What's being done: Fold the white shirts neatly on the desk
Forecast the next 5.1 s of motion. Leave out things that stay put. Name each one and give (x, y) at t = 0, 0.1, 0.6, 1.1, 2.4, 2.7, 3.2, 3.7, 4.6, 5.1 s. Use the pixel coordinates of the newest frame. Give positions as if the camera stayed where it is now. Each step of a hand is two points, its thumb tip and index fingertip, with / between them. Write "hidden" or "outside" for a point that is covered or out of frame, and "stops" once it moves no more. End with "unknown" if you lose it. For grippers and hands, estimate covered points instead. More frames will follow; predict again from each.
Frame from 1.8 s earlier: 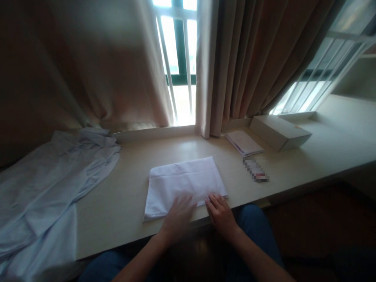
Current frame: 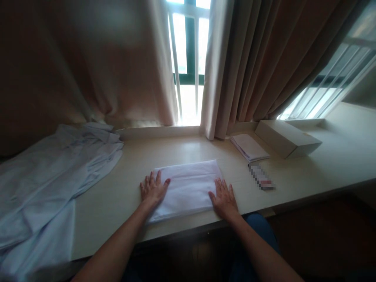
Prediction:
left hand: (169, 180)/(160, 172) (167, 182)/(156, 174) (194, 209)/(194, 190) unknown
right hand: (211, 193)/(216, 180) (211, 193)/(216, 180) (210, 194)/(216, 181) (211, 194)/(216, 181) (195, 202)/(197, 188) (207, 201)/(209, 186) (184, 179)/(185, 169) (210, 173)/(215, 163) (214, 180)/(217, 177) (213, 181)/(220, 179)

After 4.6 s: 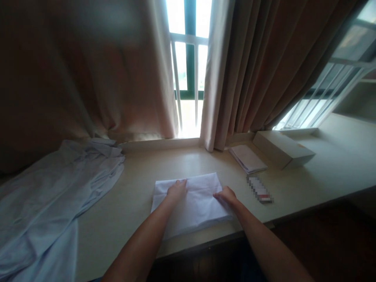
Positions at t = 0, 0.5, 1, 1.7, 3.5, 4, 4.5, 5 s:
folded white shirt: (191, 202) (192, 202) (191, 203) (188, 205) (175, 210) (169, 213) (169, 211) (174, 211)
left hand: (188, 189)/(187, 180) (188, 189)/(189, 180) (192, 224)/(194, 213) (189, 233)/(191, 231) (187, 193)/(184, 187) unknown
right hand: (216, 195)/(219, 192) (214, 196)/(221, 192) (216, 197)/(219, 195) (221, 204)/(220, 199) (174, 197)/(175, 195) (162, 201)/(168, 199) (151, 222)/(157, 211) (189, 228)/(195, 215)

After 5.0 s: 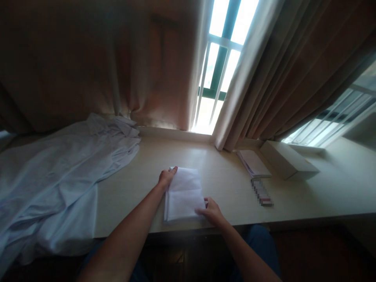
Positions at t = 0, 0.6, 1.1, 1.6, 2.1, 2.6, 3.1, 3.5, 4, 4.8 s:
folded white shirt: (184, 193) (195, 195) (197, 195) (193, 196) (193, 194) (193, 196) (193, 198) (196, 197) stops
left hand: (177, 166)/(175, 173) (184, 183)/(175, 183) (190, 214)/(189, 203) (182, 206)/(183, 197) (190, 187)/(184, 176) (178, 198)/(173, 195) (178, 219)/(176, 215) (184, 211)/(184, 202) (192, 214)/(186, 197) (197, 186)/(194, 176)
right hand: (196, 210)/(202, 202) (212, 204)/(215, 199) (196, 221)/(194, 208) (204, 202)/(203, 192) (189, 205)/(193, 190) (189, 205)/(191, 193) (192, 203)/(195, 191) (192, 197)/(193, 186) (178, 184)/(178, 175) (203, 179)/(204, 171)

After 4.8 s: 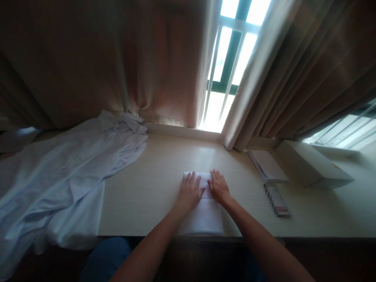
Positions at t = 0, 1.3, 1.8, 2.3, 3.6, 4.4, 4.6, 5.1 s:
left hand: (203, 189)/(200, 177) (190, 204)/(183, 202) (192, 210)/(190, 212) (192, 216)/(186, 212) (182, 216)/(182, 218) (183, 226)/(177, 231) (185, 224)/(178, 226) (187, 196)/(187, 199)
right hand: (209, 181)/(211, 172) (225, 197)/(227, 189) (224, 201)/(225, 197) (225, 201)/(224, 197) (223, 230)/(223, 228) (225, 231)/(225, 234) stops

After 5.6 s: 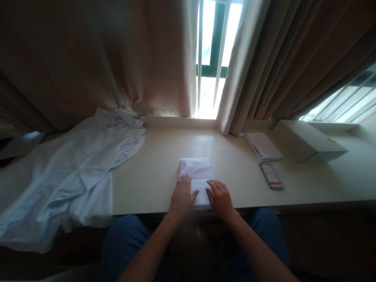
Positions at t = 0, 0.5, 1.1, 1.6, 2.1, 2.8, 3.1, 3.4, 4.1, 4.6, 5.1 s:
folded white shirt: (197, 182) (193, 185) (193, 185) (194, 185) (195, 184) (194, 176) (195, 176) (194, 175) (196, 190) (204, 188) (201, 185)
left hand: (195, 192)/(192, 180) (195, 202)/(186, 187) (196, 204)/(187, 186) (197, 207)/(189, 186) (197, 175)/(195, 165) (196, 166)/(189, 155) (198, 172)/(195, 161) (196, 186)/(191, 172) (184, 218)/(190, 202) (183, 195)/(184, 187) (190, 164)/(189, 163)
right hand: (208, 190)/(206, 183) (181, 187)/(179, 176) (172, 174)/(173, 164) (195, 176)/(202, 163) (196, 176)/(202, 164) (196, 167)/(201, 157) (195, 169)/(202, 157) (197, 173)/(202, 161) (210, 218)/(208, 199) (227, 195)/(222, 187) (214, 164)/(215, 159)

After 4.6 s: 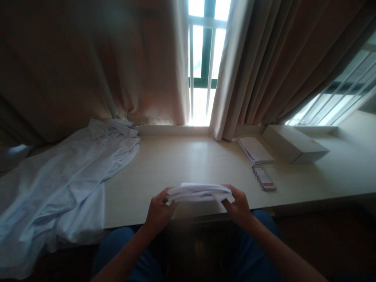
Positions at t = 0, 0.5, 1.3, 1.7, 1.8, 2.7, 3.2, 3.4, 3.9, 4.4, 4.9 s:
folded white shirt: (199, 192) (196, 190) (198, 191) (198, 192) (198, 192) (196, 191) (196, 191) (196, 191) (195, 191) (192, 185) (196, 184)
left hand: (178, 200)/(180, 193) (186, 170)/(184, 169) (196, 210)/(189, 194) (196, 211)/(189, 195) (195, 210)/(188, 195) (186, 169)/(184, 173) (183, 171)/(181, 176) (182, 171)/(180, 173) (197, 200)/(190, 184) (195, 194)/(189, 182) (197, 193)/(190, 180)
right hand: (220, 197)/(216, 190) (209, 169)/(209, 164) (204, 167)/(205, 169) (201, 167)/(206, 169) (200, 167)/(205, 170) (202, 167)/(203, 166) (196, 171)/(198, 166) (191, 176)/(195, 168) (190, 177)/(194, 168) (196, 183)/(197, 174) (201, 189)/(202, 179)

